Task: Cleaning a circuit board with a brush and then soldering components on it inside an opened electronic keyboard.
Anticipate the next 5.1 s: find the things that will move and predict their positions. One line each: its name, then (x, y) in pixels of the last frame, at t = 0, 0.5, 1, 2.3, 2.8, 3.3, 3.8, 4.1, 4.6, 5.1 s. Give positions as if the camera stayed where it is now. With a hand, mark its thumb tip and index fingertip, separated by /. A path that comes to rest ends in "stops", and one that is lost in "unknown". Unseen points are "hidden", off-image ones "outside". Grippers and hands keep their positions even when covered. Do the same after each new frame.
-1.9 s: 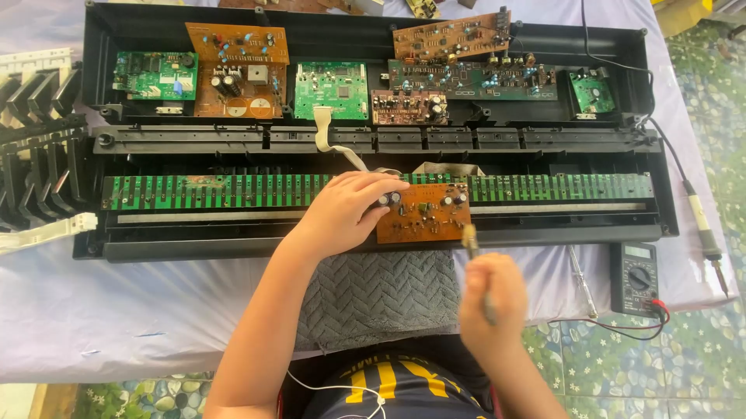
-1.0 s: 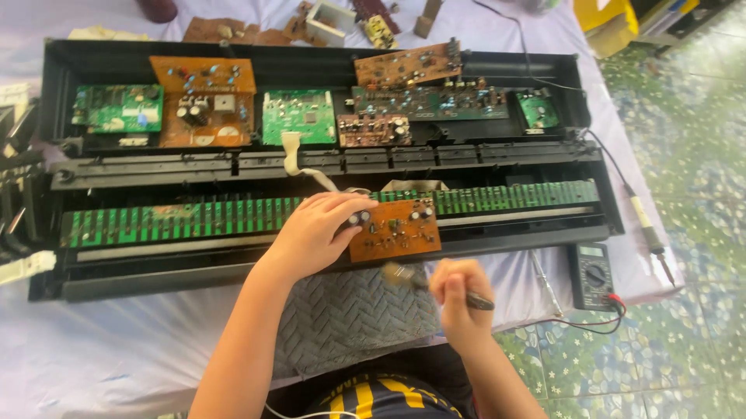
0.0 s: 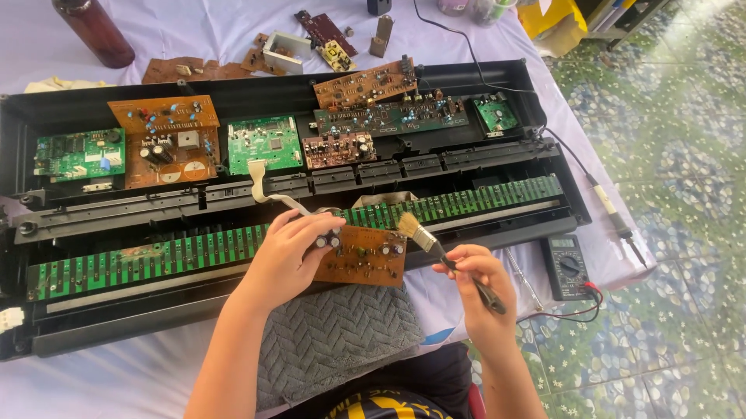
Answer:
brown circuit board with capacitors: (359, 256) (361, 247) (359, 245) (357, 237) (356, 236) (359, 235) (355, 241) (359, 252) (356, 260) (361, 256)
small paintbrush with dark handle: (451, 264) (440, 277) (418, 290) (453, 270) (426, 247) (438, 239) (446, 264) (417, 274) (378, 259) (377, 269)
left hand: (324, 248)/(342, 225) (323, 245)/(334, 219) (318, 243)/(330, 220) (323, 240)/(328, 220) (323, 236)/(333, 222) (322, 237)/(334, 221) (320, 237)/(318, 215) (331, 249)/(330, 225) stops
right hand: (461, 272)/(458, 270) (443, 293)/(436, 281) (454, 312)/(408, 310) (484, 280)/(447, 284) (439, 269)/(411, 265) (451, 246)/(423, 250) (482, 282)/(442, 283) (429, 289)/(406, 289) (362, 258)/(360, 242) (367, 272)/(356, 266)

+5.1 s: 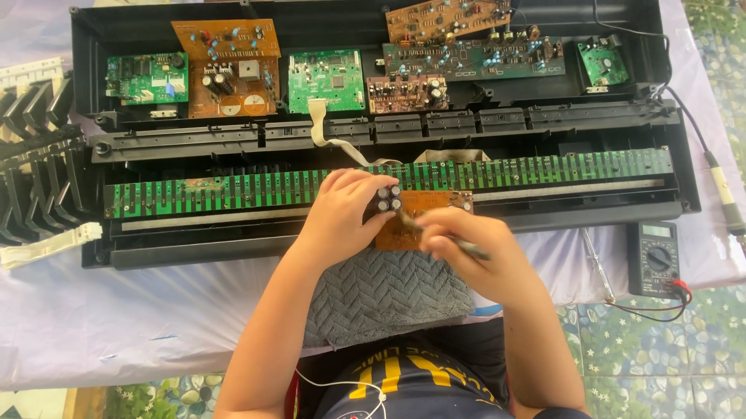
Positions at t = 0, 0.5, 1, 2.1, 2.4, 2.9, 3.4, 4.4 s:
small paintbrush with dark handle: (443, 236) (434, 264) (417, 279) (517, 279) (455, 290) (499, 269) (528, 259) (449, 259)
left hand: (388, 215)/(391, 183) (390, 219)/(404, 189) stops
right hand: (430, 238)/(419, 230) (423, 278)/(413, 274) (400, 303)/(392, 298) (554, 283)/(502, 278) (467, 304)/(427, 305) (508, 270)/(491, 284) (563, 261)/(526, 272) (445, 266)/(427, 270)

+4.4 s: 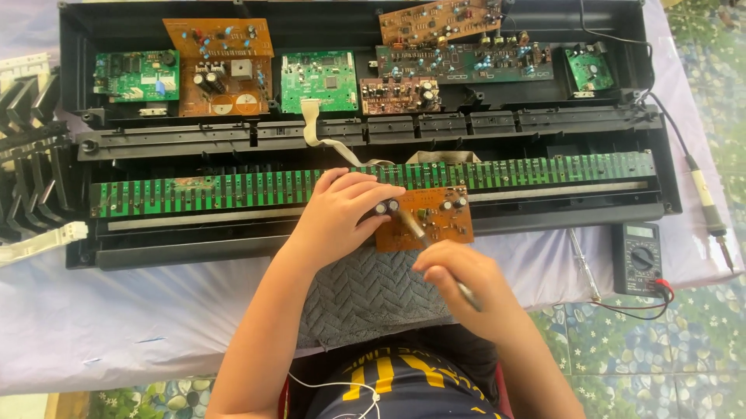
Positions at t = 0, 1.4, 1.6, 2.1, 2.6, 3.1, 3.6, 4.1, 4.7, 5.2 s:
small paintbrush with dark handle: (438, 258) (462, 273) (506, 249) (483, 257) (464, 276) (461, 271) (520, 261) (514, 251) (535, 255) (521, 253)
right hand: (434, 266)/(417, 269) (481, 271)/(450, 290) (529, 245)/(497, 261) (509, 260)/(470, 268) (476, 290)/(440, 291) (468, 281)/(432, 283) (548, 251)/(504, 254) (544, 240)/(504, 241) (566, 248)/(527, 247) (552, 247)/(518, 242)

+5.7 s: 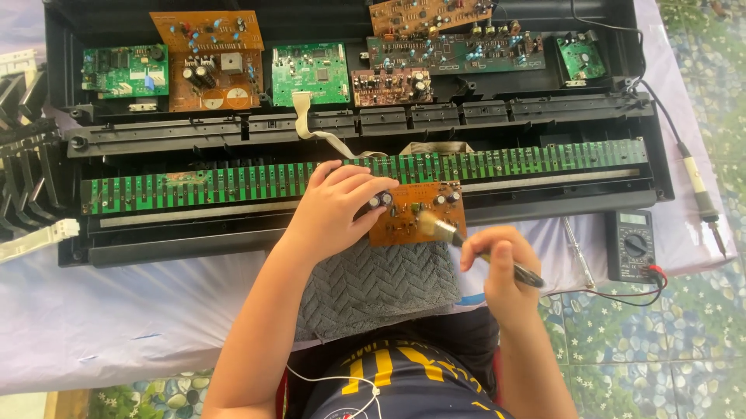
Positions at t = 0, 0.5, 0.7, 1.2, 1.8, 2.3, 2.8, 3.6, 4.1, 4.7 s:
small paintbrush with dark handle: (479, 250) (473, 251) (525, 234) (493, 246) (502, 241) (441, 252) (441, 249) (500, 245) (491, 247) (447, 263)
right hand: (504, 242)/(472, 249) (490, 249)/(458, 261) (546, 230)/(518, 234) (506, 239)/(485, 249) (512, 233)/(495, 238) (437, 254)/(426, 253) (439, 249)/(425, 260) (508, 235)/(493, 254) (508, 237)/(485, 251) (453, 263)/(432, 278)

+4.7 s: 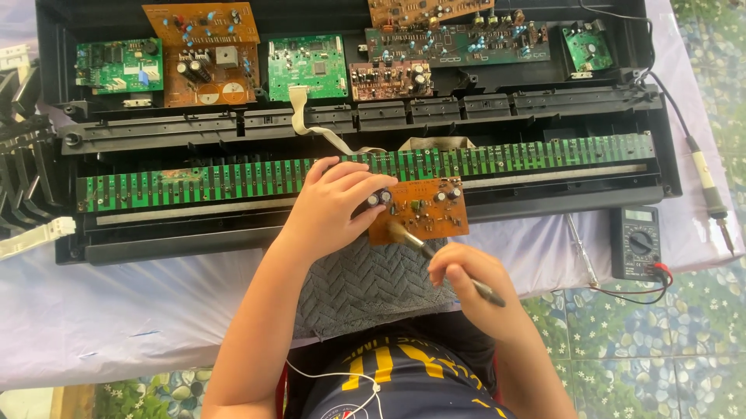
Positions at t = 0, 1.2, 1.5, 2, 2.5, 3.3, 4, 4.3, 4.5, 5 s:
small paintbrush with dark handle: (445, 263) (465, 254) (438, 269) (413, 266) (432, 265) (499, 248) (494, 219) (501, 218) (506, 218) (468, 218)
right hand: (451, 264)/(430, 278) (471, 261)/(449, 262) (441, 275)/(417, 278) (401, 281)/(389, 280) (428, 278)/(408, 283) (522, 230)/(491, 239) (513, 195)/(492, 215) (519, 192)/(503, 205) (518, 195)/(502, 211) (470, 211)/(451, 224)

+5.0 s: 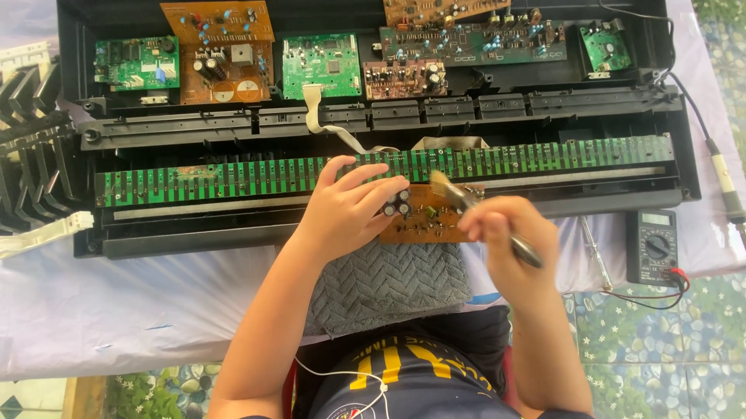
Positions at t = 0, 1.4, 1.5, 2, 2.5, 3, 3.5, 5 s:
small paintbrush with dark handle: (485, 219) (534, 248) (514, 246) (515, 255) (454, 271) (457, 270) (510, 239) (509, 249)
right hand: (488, 212)/(467, 225) (553, 232)/(522, 247) (512, 242)/(493, 250) (530, 242)/(505, 256) (455, 283)/(431, 287) (459, 260)/(439, 270) (520, 229)/(496, 238) (537, 246)/(496, 255)

